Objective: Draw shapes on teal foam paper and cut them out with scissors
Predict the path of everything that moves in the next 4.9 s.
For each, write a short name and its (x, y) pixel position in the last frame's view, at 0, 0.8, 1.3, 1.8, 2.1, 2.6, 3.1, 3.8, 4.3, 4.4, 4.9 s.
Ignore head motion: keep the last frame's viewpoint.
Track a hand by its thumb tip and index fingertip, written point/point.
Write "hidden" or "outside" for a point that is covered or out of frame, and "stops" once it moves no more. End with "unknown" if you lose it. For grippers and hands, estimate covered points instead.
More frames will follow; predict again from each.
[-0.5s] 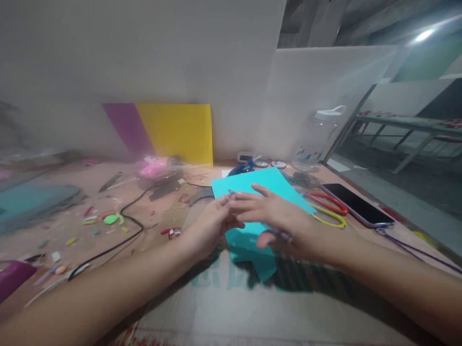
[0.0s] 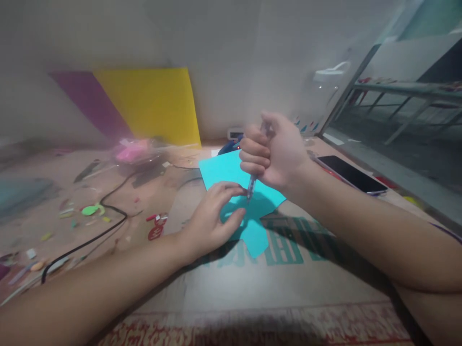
lavender pen: (258, 163) (253, 171) (252, 173) (252, 173) (252, 172) (252, 171) (252, 172) (269, 196) (280, 212) (280, 206) (276, 203)
left hand: (242, 208)/(247, 198) (245, 214)/(244, 209) (244, 215)/(244, 210) (244, 214)/(244, 210) (245, 215)/(244, 211) (244, 215)/(244, 212) (244, 214)/(244, 209) (234, 204)/(238, 206) (239, 225)/(241, 208) (249, 245)/(250, 215) (261, 327)/(261, 331)
right hand: (258, 106)/(268, 134) (251, 125)/(261, 142) (249, 123)/(263, 143) (249, 117)/(264, 144) (249, 116)/(265, 144) (249, 119)/(263, 144) (250, 121)/(265, 144) unknown

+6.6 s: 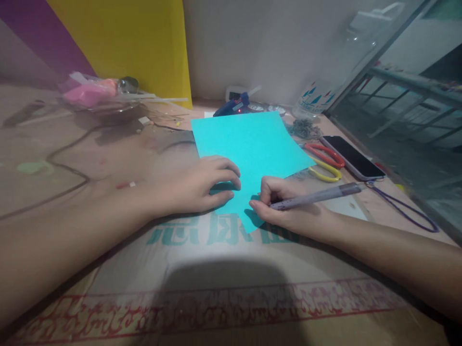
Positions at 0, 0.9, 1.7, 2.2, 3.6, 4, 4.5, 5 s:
teal foam paper sheet: (248, 156) (248, 156) (248, 156) (248, 156) (248, 156) (248, 156) (247, 159) (265, 148)
lavender pen: (309, 198) (304, 198) (311, 196) (309, 196) (313, 200) (308, 199) (314, 180) (302, 187)
left hand: (233, 194)/(237, 191) (233, 193)/(238, 191) (233, 193)/(238, 191) (233, 193)/(237, 190) (234, 194)/(238, 191) (233, 194)/(238, 191) (219, 161)/(203, 152) (233, 166)/(228, 152)
right hand: (250, 205)/(271, 209) (247, 211)/(268, 212) (254, 198)/(268, 200) (253, 202)/(273, 204) (256, 207)/(276, 210) (255, 209)/(277, 211) (258, 175)/(269, 180) (255, 183)/(259, 186)

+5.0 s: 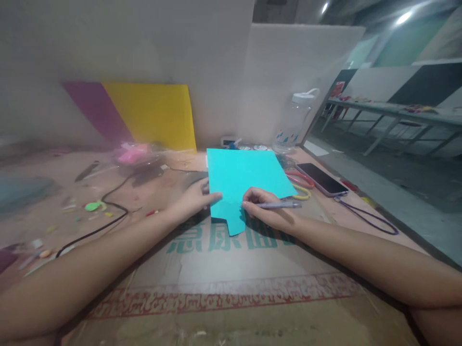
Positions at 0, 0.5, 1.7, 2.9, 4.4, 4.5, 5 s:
teal foam paper sheet: (244, 180) (238, 128) (232, 177) (244, 187) stops
lavender pen: (273, 205) (275, 227) hidden (268, 198) (271, 203) stops
left hand: (225, 194)/(222, 184) (202, 160)/(202, 157) (222, 200)/(206, 209) (232, 216)/(234, 196) (229, 216)/(232, 220) stops
right hand: (241, 204)/(245, 206) (246, 216)/(239, 212) unknown

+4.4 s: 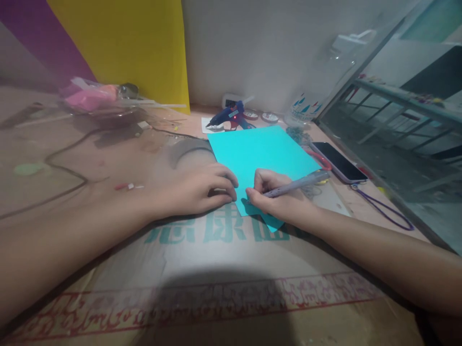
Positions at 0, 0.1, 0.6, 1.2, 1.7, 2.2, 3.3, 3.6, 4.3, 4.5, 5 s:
lavender pen: (290, 187) (290, 187) (287, 190) (289, 187) (291, 185) (290, 187) (302, 174) (320, 160) (315, 183) (309, 182) (306, 181)
right hand: (246, 192)/(262, 196) (246, 192)/(261, 196) (240, 195)/(258, 198) (246, 198)/(263, 200) (245, 191)/(262, 194) (245, 191)/(262, 195) (252, 181)/(269, 185) (265, 163)/(275, 167) (264, 188)/(275, 186) (260, 185)/(276, 189) (261, 187)/(276, 191)

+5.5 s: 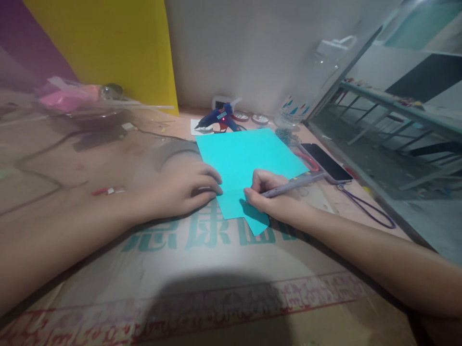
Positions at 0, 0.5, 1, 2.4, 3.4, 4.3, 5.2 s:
teal foam paper sheet: (245, 166) (245, 166) (245, 166) (245, 166) (245, 166) (245, 166) (253, 126)
lavender pen: (287, 186) (288, 184) (285, 187) (285, 184) (288, 186) (289, 176) (312, 184)
right hand: (245, 191)/(260, 195) (244, 191)/(260, 195) (243, 191)/(258, 196) (244, 190)/(260, 194) (248, 192)/(263, 197) (246, 179)/(259, 187) (264, 169)/(262, 183)

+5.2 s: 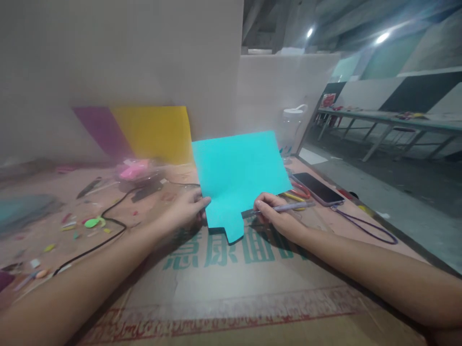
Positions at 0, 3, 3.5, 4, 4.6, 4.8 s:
teal foam paper sheet: (240, 175) (196, 46) (227, 45) (224, 59) (241, 96) (242, 96)
lavender pen: (285, 208) (223, 227) stops
red and yellow handled scissors: (297, 195) (259, 218) (253, 223) (256, 218) (252, 224) (252, 225)
left hand: (215, 198)/(211, 202) (165, 153)/(159, 167) (164, 153)/(162, 162) (178, 163)/(175, 188) (175, 160)/(169, 176) (174, 160)/(167, 178)
right hand: (255, 201)/(257, 211) (264, 227)/(251, 228) (263, 235)/(247, 234) (263, 226)/(247, 227) (259, 229)/(247, 235) (258, 233)/(246, 237)

